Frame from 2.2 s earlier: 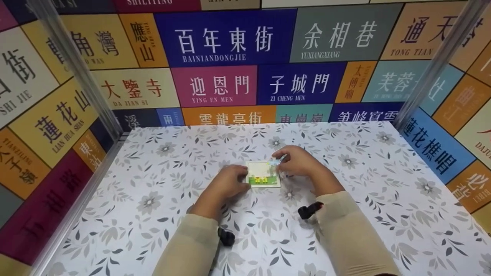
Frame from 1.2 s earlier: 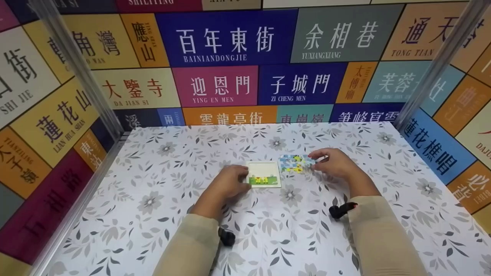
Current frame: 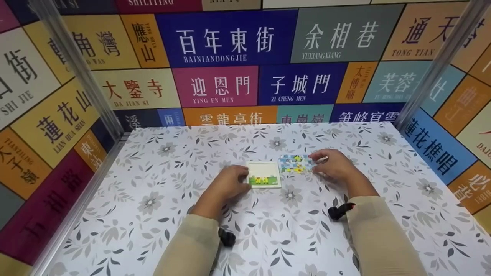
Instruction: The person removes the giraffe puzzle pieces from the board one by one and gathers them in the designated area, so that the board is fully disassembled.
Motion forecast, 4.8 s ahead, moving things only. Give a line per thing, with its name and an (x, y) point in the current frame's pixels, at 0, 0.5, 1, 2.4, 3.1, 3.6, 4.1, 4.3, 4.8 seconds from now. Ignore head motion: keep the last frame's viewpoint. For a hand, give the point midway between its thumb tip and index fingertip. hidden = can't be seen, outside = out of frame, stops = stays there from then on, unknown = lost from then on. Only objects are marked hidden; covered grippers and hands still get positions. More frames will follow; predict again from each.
green and yellow corner puzzle piece: (255, 180) (255, 180) (255, 180) (254, 182) (254, 179) (259, 175) (280, 169) (286, 172) (288, 177)
right hand: (315, 160) (291, 160) (265, 162) (261, 178) (263, 177) (266, 170) (287, 165) (293, 167) (295, 173)

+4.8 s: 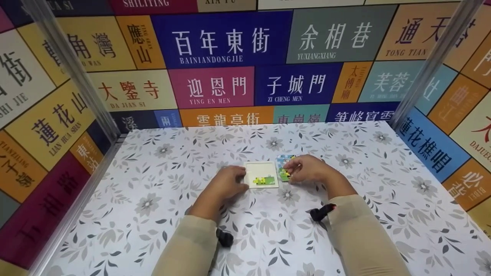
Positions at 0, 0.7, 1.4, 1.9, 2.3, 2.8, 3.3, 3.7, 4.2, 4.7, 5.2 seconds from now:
yellow giraffe puzzle piece: (261, 181) (261, 181) (261, 181) (261, 181) (259, 181) (260, 181) (260, 181) (260, 182) (260, 181) (260, 182) (272, 169)
right hand: (292, 172) (292, 175) (281, 173) (264, 172) (263, 174) (266, 178) (266, 179) (267, 180) (266, 179) (266, 179) (279, 166)

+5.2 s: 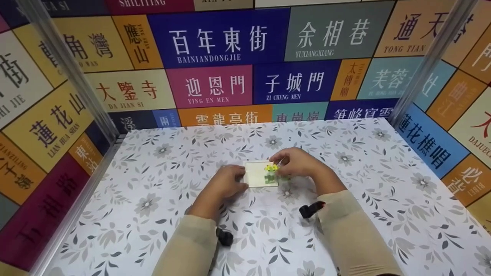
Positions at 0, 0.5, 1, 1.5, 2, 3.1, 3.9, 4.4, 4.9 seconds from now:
yellow giraffe puzzle piece: (272, 168) (297, 169) (296, 174) stops
right hand: (278, 165) (304, 164) (302, 171) (303, 172) (302, 172) (270, 166) (275, 175) stops

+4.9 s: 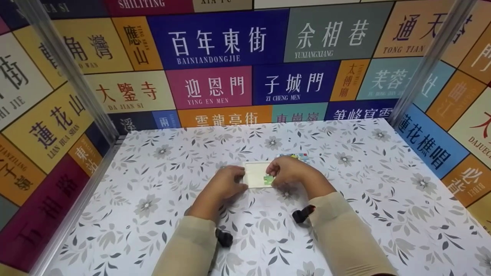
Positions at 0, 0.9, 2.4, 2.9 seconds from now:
green corner puzzle piece: (269, 179) (290, 166) (309, 176) (308, 176)
right hand: (276, 177) (299, 164) (316, 172) (316, 170)

